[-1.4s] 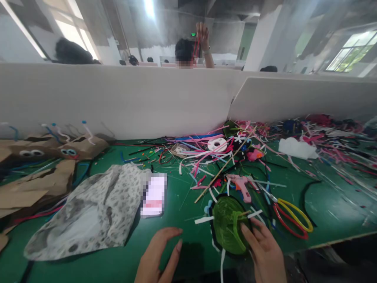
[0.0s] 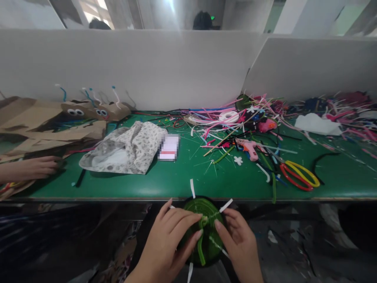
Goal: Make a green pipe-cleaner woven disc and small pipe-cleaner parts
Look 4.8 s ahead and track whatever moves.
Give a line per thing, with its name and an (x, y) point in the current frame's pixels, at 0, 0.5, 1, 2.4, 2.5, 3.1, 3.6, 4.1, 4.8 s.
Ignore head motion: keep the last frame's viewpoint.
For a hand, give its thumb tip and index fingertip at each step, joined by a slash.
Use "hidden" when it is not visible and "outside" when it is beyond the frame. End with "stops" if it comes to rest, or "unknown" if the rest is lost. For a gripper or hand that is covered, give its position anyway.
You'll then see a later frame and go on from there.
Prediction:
green woven pipe-cleaner disc with white spokes: (201, 231) (202, 183) (204, 180) (200, 182) (198, 182) (191, 173) (188, 171) stops
coiled green pipe cleaner: (202, 234) (208, 182) (207, 177) (184, 168) (182, 169) (178, 173) (194, 181) (208, 181) (215, 176)
thin wooden stick: hidden hidden hidden hidden hidden hidden hidden (213, 183) (209, 174)
left hand: (196, 229)/(203, 217) (203, 184)/(208, 175) (199, 172)/(205, 170) (179, 158)/(175, 158) (176, 158)/(173, 158) (172, 162)/(169, 162) (197, 179)/(192, 176) (197, 181)/(198, 185) (200, 191)/(200, 194)
right hand: (216, 220)/(218, 211) (218, 181)/(221, 171) (214, 189)/(211, 188) (214, 200)/(203, 196) (212, 200)/(200, 197) (191, 200)/(190, 188) (202, 191)/(201, 192) (219, 185)/(218, 186) (229, 179)/(229, 180)

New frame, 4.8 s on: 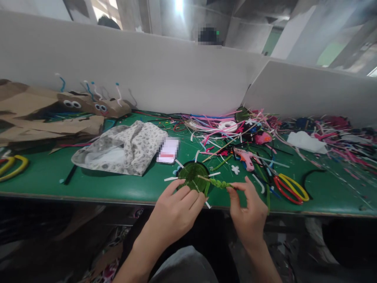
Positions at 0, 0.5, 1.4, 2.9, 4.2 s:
coiled green pipe cleaner: (218, 184) (213, 216) (214, 207) (215, 202) (216, 205)
thin wooden stick: (212, 182) (206, 219) (207, 207) (214, 202) hidden
left hand: (202, 198)/(202, 201) (200, 196)/(197, 200) (196, 197)/(193, 200) (199, 201)/(191, 207) (197, 202)/(196, 206)
right hand: (231, 188)/(231, 189) (222, 213)/(220, 217) (227, 205)/(224, 212) (241, 203)/(227, 206) (241, 215)/(231, 214)

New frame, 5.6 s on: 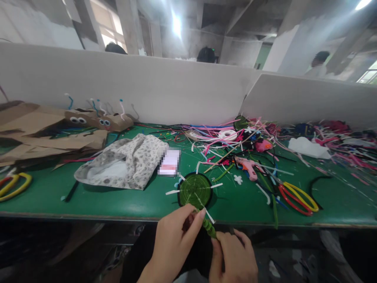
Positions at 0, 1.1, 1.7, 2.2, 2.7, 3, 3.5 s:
coiled green pipe cleaner: (208, 226) (177, 209) (181, 191) (184, 178) (185, 167) (185, 168) (217, 198)
left hand: (203, 212)/(193, 229) (166, 205)/(174, 203) unknown
right hand: (217, 241)/(211, 237) (204, 214)/(200, 216) unknown

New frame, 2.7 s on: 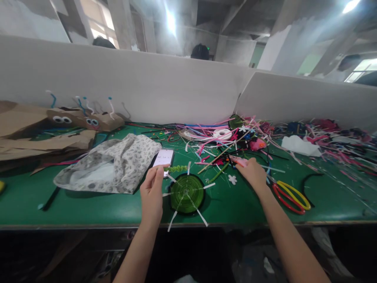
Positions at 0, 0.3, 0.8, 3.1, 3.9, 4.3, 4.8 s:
coiled green pipe cleaner: (177, 169) (176, 171) (209, 203) (161, 210) (173, 187) (175, 182) (174, 192)
pink hot glue gun: (242, 163) (246, 166) (245, 170) (243, 200) (212, 200) (210, 199) (213, 205)
left hand: (161, 168)/(168, 166) (159, 172)/(167, 171) (203, 195)/(210, 201) (145, 193)/(153, 201) (154, 180)/(165, 179) (163, 182)/(169, 177) (160, 187)/(166, 183)
right hand: (237, 165)/(248, 164) (242, 168)/(250, 165) (249, 181)/(251, 177) (224, 205)/(240, 207) (217, 207)/(218, 205) (216, 208)/(217, 209) (217, 211)/(217, 212)

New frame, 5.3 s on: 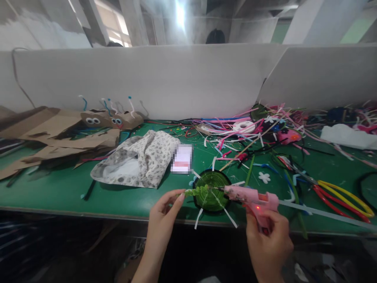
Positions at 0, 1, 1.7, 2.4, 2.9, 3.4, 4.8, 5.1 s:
coiled green pipe cleaner: (199, 192) (205, 193) (207, 191) (207, 194) (206, 193) stops
pink hot glue gun: (256, 202) (260, 203) (261, 202) (270, 207) (261, 203) (261, 202) (255, 205) (257, 205)
left hand: (185, 196)/(184, 191) (192, 197)/(190, 192) stops
right hand: (251, 209)/(259, 213) (254, 210)/(262, 216) (253, 212)/(263, 218) (258, 213)/(273, 224) (252, 211)/(265, 219) (251, 211)/(266, 220) (247, 209)/(259, 220) (248, 212)/(260, 223)

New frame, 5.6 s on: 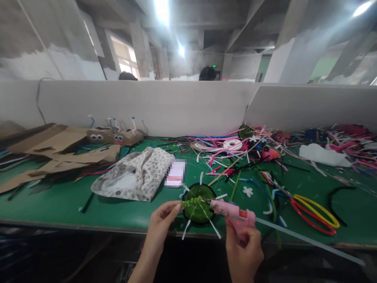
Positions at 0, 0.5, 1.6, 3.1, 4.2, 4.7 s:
coiled green pipe cleaner: (192, 203) (193, 204) (192, 209) (194, 208) (196, 209) (185, 208)
pink hot glue gun: (236, 215) (235, 215) (240, 215) (240, 220) (241, 218) (247, 218)
right hand: (229, 222)/(238, 236) (229, 221)/(236, 235) (229, 217)/(240, 234) (230, 224)/(243, 242) (232, 225)/(245, 244) (240, 222)/(254, 234)

